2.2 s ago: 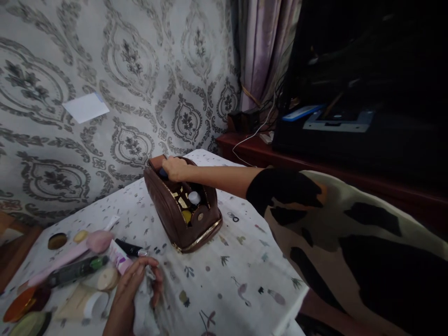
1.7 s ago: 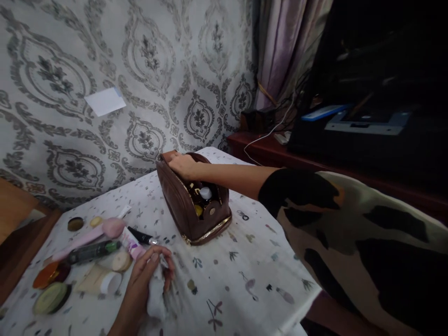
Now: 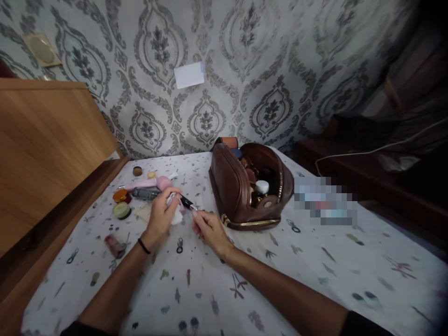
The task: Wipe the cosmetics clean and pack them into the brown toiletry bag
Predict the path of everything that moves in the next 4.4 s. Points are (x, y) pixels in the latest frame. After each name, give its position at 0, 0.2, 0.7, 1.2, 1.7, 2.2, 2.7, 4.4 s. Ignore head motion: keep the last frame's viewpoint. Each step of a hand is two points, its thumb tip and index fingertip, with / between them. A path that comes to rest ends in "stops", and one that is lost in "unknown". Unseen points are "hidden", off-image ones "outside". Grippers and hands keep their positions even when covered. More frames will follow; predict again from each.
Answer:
white wet wipe: (176, 214) (163, 194) (172, 209) (184, 227) (196, 228) (184, 235) (178, 235) (179, 232)
round pink jar: (163, 183) (163, 183) (165, 185) (196, 214) (198, 219) (194, 228) (192, 222) (193, 226)
left hand: (178, 194)/(181, 193) (164, 180)/(165, 174) (165, 180)/(163, 175) (191, 202)/(191, 205) (201, 221)/(201, 205) (188, 203)/(194, 210) (188, 199)/(189, 208) (188, 204)/(185, 215)
right hand: (192, 210)/(195, 229) (191, 210)/(193, 228) (191, 211)/(193, 227) (187, 226)/(193, 199) (195, 227)/(191, 212) (190, 237)/(182, 216) (181, 238)/(186, 205) (188, 240)/(192, 216)

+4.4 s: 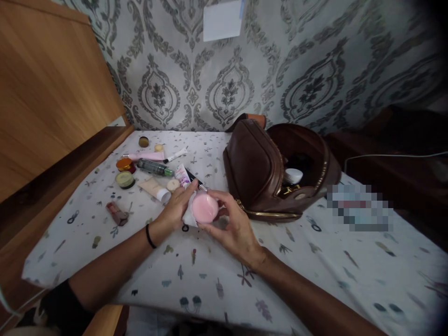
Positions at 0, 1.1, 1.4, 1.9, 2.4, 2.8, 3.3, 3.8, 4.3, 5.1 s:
white wet wipe: (189, 211) (190, 213) (199, 217) (191, 213) (195, 215) (193, 215) (193, 214) stops
left hand: (203, 182)/(196, 194) (204, 184)/(201, 192) (208, 187)/(210, 194) (200, 184)/(201, 192) (202, 183)/(207, 193) (200, 182)/(207, 195) (199, 183)/(203, 191) (199, 182)/(204, 193) (203, 184)/(202, 195) (200, 183)/(197, 194)
right hand: (198, 221)/(206, 196) (201, 222)/(203, 198) (205, 217)/(213, 192) (202, 221)/(208, 195) (204, 223)/(205, 186) (197, 222)/(211, 197) (204, 221)/(201, 189) (196, 226)/(209, 201) (199, 225)/(203, 191) (201, 223)/(202, 190)

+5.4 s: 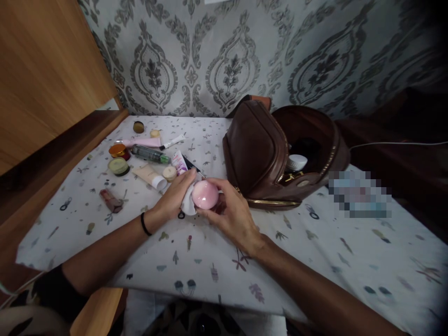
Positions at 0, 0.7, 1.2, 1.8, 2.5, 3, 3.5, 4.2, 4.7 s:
white wet wipe: (188, 200) (186, 198) (187, 198) (195, 200) (194, 198) (195, 198) (192, 197) (190, 211) (195, 209)
round pink jar: (204, 195) (202, 196) (203, 195) (207, 194) (207, 194) (204, 197) (202, 197) (209, 205) (312, 180)
left hand: (197, 166)/(196, 182) (197, 168)/(196, 178) (198, 170)/(195, 182) (203, 174)/(198, 187) (202, 170)/(194, 188) (204, 177)/(198, 191) (196, 170)/(200, 180) (199, 209)/(202, 185) unknown
right hand: (199, 206)/(203, 182) (199, 207)/(200, 181) (199, 208)/(201, 175) (197, 209)/(207, 178) (193, 208)/(208, 189) (193, 214)/(197, 180) (197, 201)/(199, 187) (222, 186)/(203, 206) (324, 197)/(289, 160)

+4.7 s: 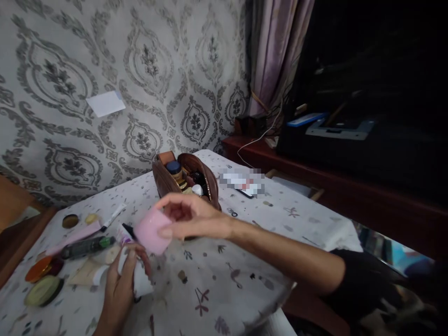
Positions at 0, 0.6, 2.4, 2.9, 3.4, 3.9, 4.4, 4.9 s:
white wet wipe: (134, 284) (143, 276) (149, 279) (140, 265) (158, 257) (116, 247) hidden hidden
round pink jar: (154, 231) (178, 169) hidden (179, 177) stops
red jar with gold lid: (44, 270) (44, 270) (44, 270) (44, 270) (44, 270) (44, 270) (44, 270) (32, 270)
right hand: (159, 239)/(156, 216) (177, 175)/(177, 162) (152, 189)/(158, 194) (153, 272)/(147, 272) (150, 259)/(155, 266) (146, 263)/(137, 256) (146, 265)/(139, 263) (145, 266)/(140, 268)

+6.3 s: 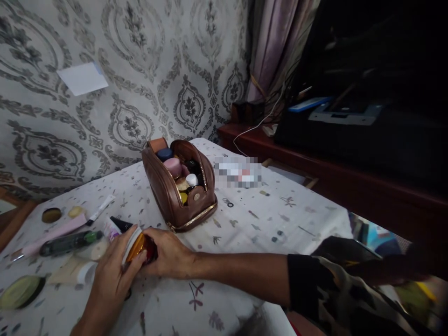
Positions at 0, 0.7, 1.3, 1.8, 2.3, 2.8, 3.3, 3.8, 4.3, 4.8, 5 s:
white wet wipe: (130, 246) (136, 247) (125, 246) (125, 250) (123, 245) (125, 243) (118, 237) (117, 243) (111, 256) (112, 248) (110, 251)
red jar with gold lid: (141, 249) (149, 240) (135, 249) (138, 246) (133, 250) (133, 245) (129, 246) (127, 245) (124, 244) (127, 244) (129, 247)
left hand: (140, 250)/(138, 227) (141, 257)/(142, 233) (138, 257)/(130, 229) (134, 254)/(133, 237) (143, 256)/(129, 224) (140, 254)/(132, 225) (119, 245)/(130, 232) (137, 254)/(131, 226) (130, 248)/(131, 227) (121, 241)/(128, 228) (118, 241)/(131, 229)
right hand: (131, 278)/(136, 247) (129, 269)/(140, 237) (136, 244)/(133, 245) (134, 248)/(137, 243) (132, 260)/(135, 237) (132, 250)/(131, 240) (131, 253)/(132, 238) (129, 253)/(137, 242) (128, 258)/(134, 242) (128, 256)/(142, 245) (124, 264)/(134, 242)

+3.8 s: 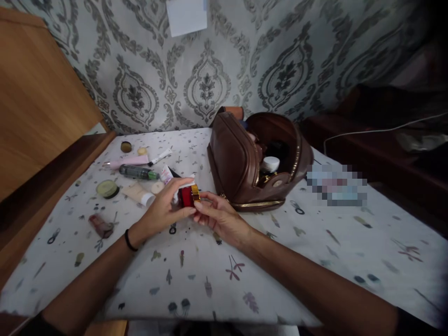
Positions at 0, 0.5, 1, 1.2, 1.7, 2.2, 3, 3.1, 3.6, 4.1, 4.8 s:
white wet wipe: (181, 189) (173, 197) (175, 192) (173, 193) (177, 202) (176, 196) (176, 193) (178, 194) (176, 196) (175, 192) (177, 199)
left hand: (195, 207)/(194, 181) (191, 200)/(193, 181) (184, 190)/(191, 182) (183, 189)/(192, 184) (194, 203)/(194, 184) (188, 195)/(192, 186) (183, 189)/(190, 186) (184, 191)/(191, 187) (193, 199)/(192, 181) (186, 191)/(191, 182) (195, 205)/(196, 184)
right hand: (195, 203)/(195, 197) (193, 206)/(191, 195) (192, 205)/(198, 202) (188, 210)/(191, 196) (189, 206)/(193, 202) (186, 212)/(195, 207) (186, 213)/(188, 198) (186, 211)/(188, 201) (202, 190)/(195, 203) (197, 195)/(195, 197) (200, 190)/(189, 207)

